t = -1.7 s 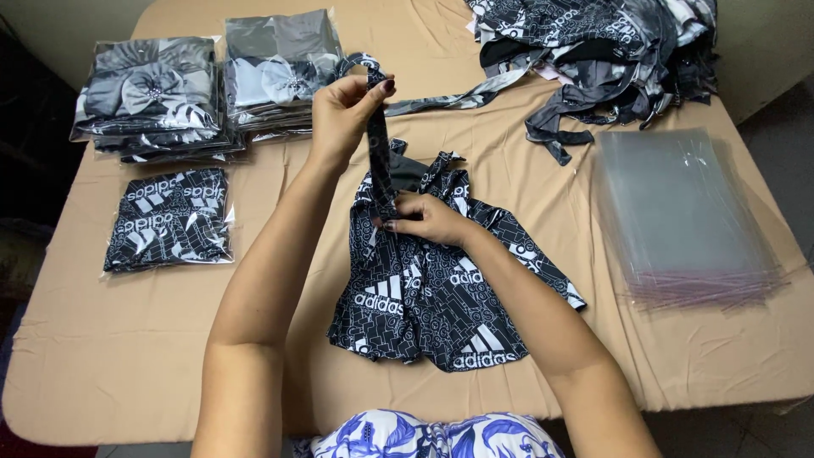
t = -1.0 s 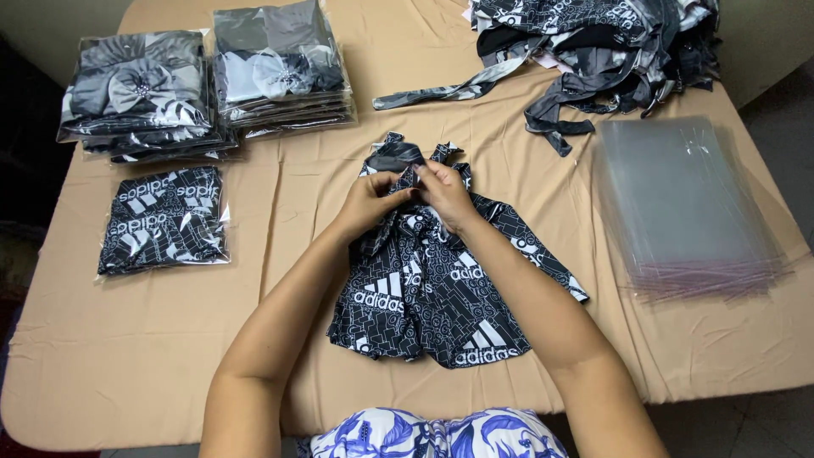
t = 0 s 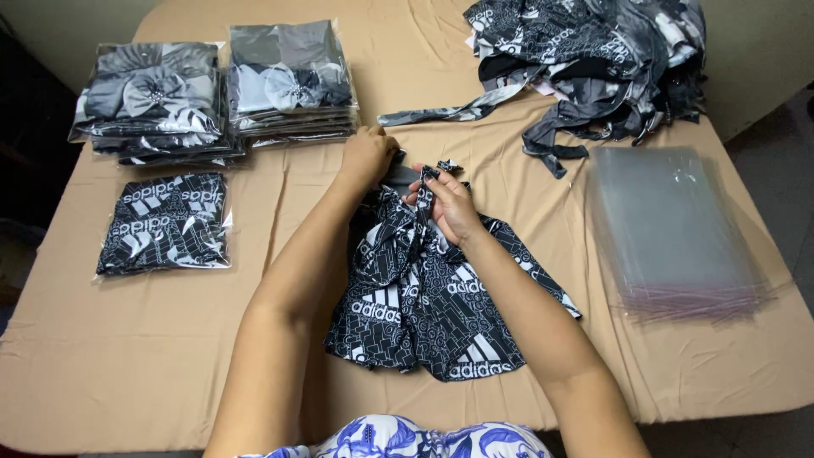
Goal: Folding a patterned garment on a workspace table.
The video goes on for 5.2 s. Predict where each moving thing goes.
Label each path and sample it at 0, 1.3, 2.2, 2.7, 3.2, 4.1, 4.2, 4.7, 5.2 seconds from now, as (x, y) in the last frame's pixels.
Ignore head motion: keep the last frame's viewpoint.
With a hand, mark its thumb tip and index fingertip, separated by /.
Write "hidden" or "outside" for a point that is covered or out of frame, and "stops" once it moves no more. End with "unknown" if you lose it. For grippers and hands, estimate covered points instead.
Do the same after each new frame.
left hand: (396, 151)/(395, 148) (399, 178)/(397, 167) (404, 185)/(400, 168) (406, 184)/(403, 171) (404, 181)/(401, 170) (406, 186)/(404, 173) (405, 185)/(403, 174) (410, 190)/(406, 177) (413, 193)/(410, 181)
right hand: (426, 178)/(416, 165) (415, 186)/(416, 180) (414, 188)/(413, 185) (412, 186)/(419, 181) (414, 186)/(418, 181) (413, 186)/(419, 180) (415, 184)/(419, 178) stops

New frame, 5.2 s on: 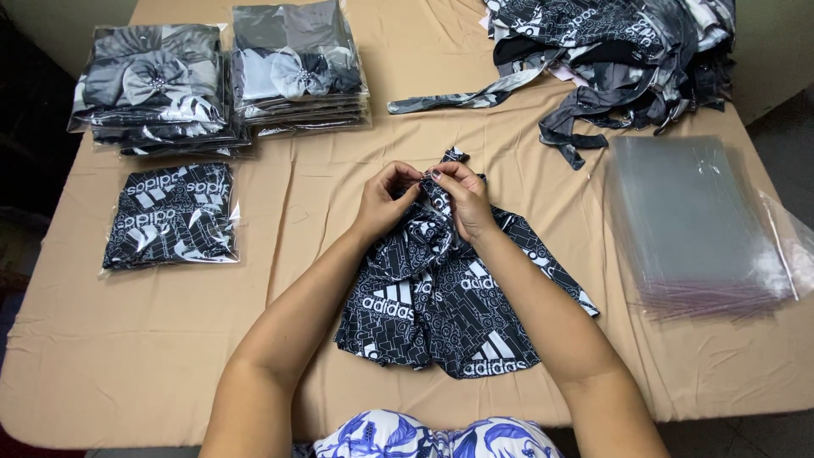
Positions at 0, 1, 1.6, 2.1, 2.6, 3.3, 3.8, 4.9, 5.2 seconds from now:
left hand: (425, 188)/(423, 176) (419, 190)/(414, 155) (422, 194)/(422, 162) (432, 195)/(425, 163) (423, 184)/(415, 158) (425, 180)/(423, 167) (422, 181)/(421, 171) stops
right hand: (435, 173)/(433, 167) (435, 174)/(435, 170) (439, 170)/(440, 168) (441, 167)/(443, 165) (430, 177)/(430, 173) (432, 178)/(434, 172) (432, 178)/(433, 170) (431, 179)/(434, 189) (431, 179)/(434, 190)

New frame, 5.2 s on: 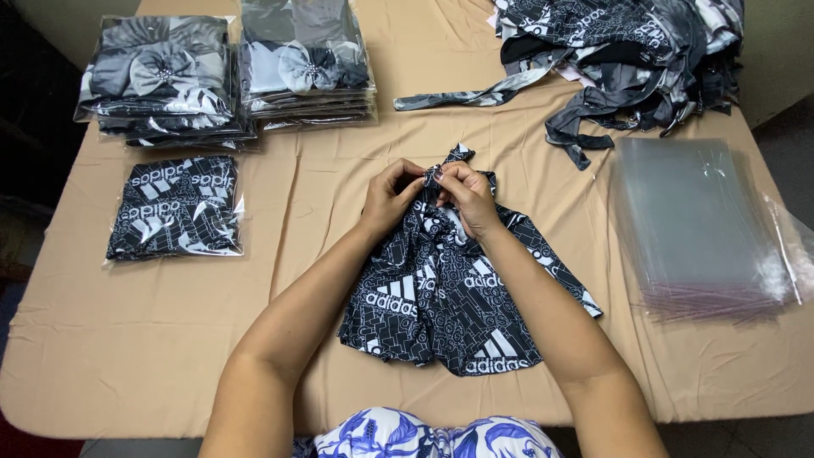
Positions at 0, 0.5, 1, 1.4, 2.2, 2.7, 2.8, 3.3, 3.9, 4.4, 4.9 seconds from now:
right hand: (436, 175)/(438, 186) (437, 173)/(439, 181) (434, 169)/(432, 163) (434, 171)/(431, 167) (437, 174)/(433, 172) (439, 173)/(435, 172) (440, 173)/(436, 171) (440, 173)/(437, 171) (436, 178)/(437, 164) (443, 168)/(441, 156) (441, 172)/(440, 156)

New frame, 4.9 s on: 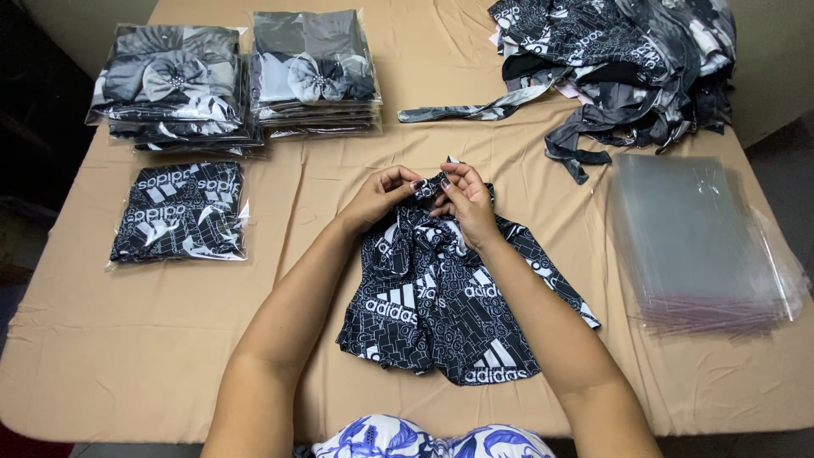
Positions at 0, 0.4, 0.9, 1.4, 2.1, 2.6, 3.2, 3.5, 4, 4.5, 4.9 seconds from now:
black adidas-print top with straps: (448, 290) (448, 289) (447, 292) (455, 287) (458, 289) (454, 289) (456, 278) (460, 280) (462, 282) (458, 282) (446, 273)
stack of bagged grey garments with light blue bow: (313, 73) (313, 73) (313, 73) (313, 73) (313, 73) (313, 73) (313, 73) (313, 78) (320, 64) (340, 123) (340, 123)
left hand: (422, 184)/(424, 178) (422, 188)/(423, 175) (408, 162)/(411, 145) (387, 184)/(389, 177) (391, 182)/(383, 186) (411, 135)/(409, 127) (355, 148)/(332, 144) (351, 141)/(329, 136) (348, 120)/(327, 117) (413, 197)/(408, 175) (409, 200)/(407, 188)
right hand: (443, 182)/(442, 167) (446, 180)/(445, 166) (450, 174)/(445, 167) (472, 204)/(466, 182) (478, 225)/(477, 195) (477, 206)/(471, 217) (493, 185)/(482, 171) (491, 200)/(480, 190) (497, 222)/(494, 204) (504, 230)/(510, 218) (478, 208)/(482, 185)

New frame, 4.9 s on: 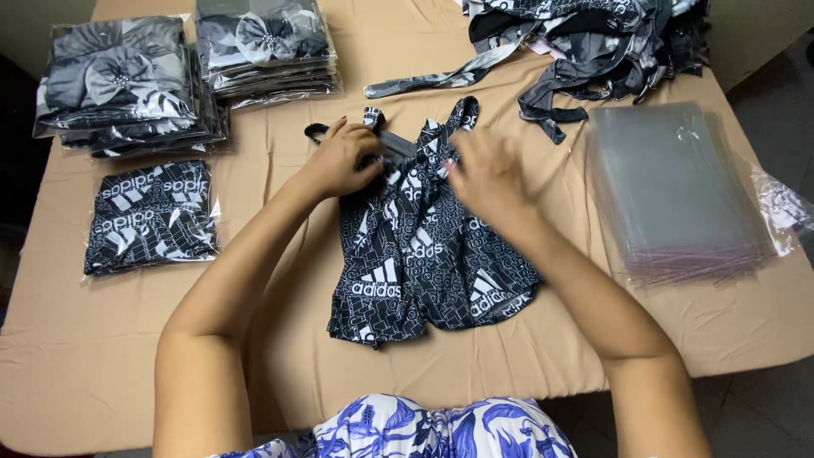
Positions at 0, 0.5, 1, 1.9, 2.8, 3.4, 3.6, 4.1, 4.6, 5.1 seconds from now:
black adidas-print top with straps: (426, 237) (434, 225) (436, 98) (442, 185) stops
left hand: (382, 168)/(380, 156) (363, 124)/(364, 114) (307, 4)/(303, 29) (322, 181)/(324, 150) (222, 117)/(238, 97) (246, 173)/(249, 171) (231, 143)/(236, 160) (316, 190)/(297, 183) (269, 235)/(269, 230) (368, 208)/(352, 211)
right hand: (451, 167)/(452, 142) (369, 261)/(380, 238) (534, 37)/(553, 48) (398, 195)/(391, 177) (392, 179)/(396, 150) (392, 181)/(394, 153) (392, 182)/(394, 154) (376, 199)/(381, 187) (385, 247)/(385, 239) (449, 183)/(447, 170)

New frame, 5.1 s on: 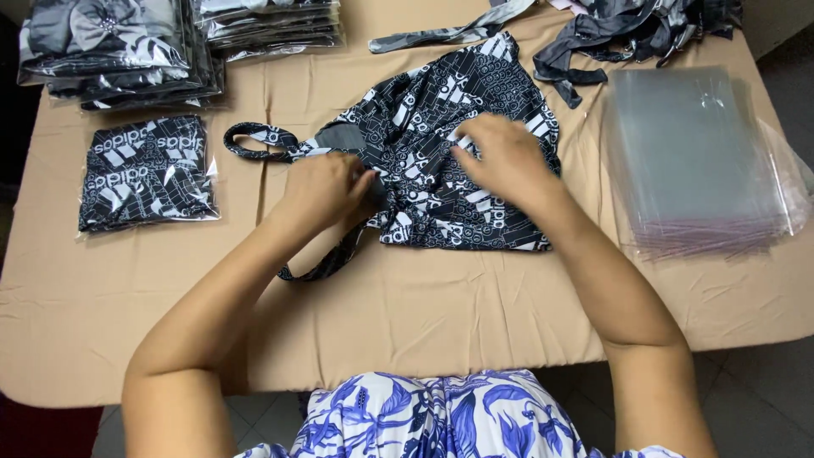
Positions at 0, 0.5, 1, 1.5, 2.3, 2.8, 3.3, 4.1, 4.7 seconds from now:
black adidas-print top with straps: (445, 153) (452, 145) (446, 130) (446, 124) (453, 158) (444, 162) (441, 161) (438, 158) (435, 152)
grey patterned fabric strap: (444, 36) (444, 36) (444, 36) (444, 36) (444, 36) (444, 36) outside outside outside
left hand: (369, 177)/(352, 179) (372, 138)/(358, 137) (359, 109)/(333, 78) (400, 205)/(405, 185) (362, 109)/(349, 94) (358, 110)/(350, 93) (365, 109)/(354, 87) (328, 115)/(318, 101) (252, 134)/(246, 144)
right hand: (458, 151)/(456, 137) (526, 112)/(534, 107) (519, 68)/(531, 43) (448, 219)/(440, 187) (507, 113)/(506, 100) (450, 51)/(460, 57) outside (459, 53)/(474, 25) (432, 165)/(431, 129)

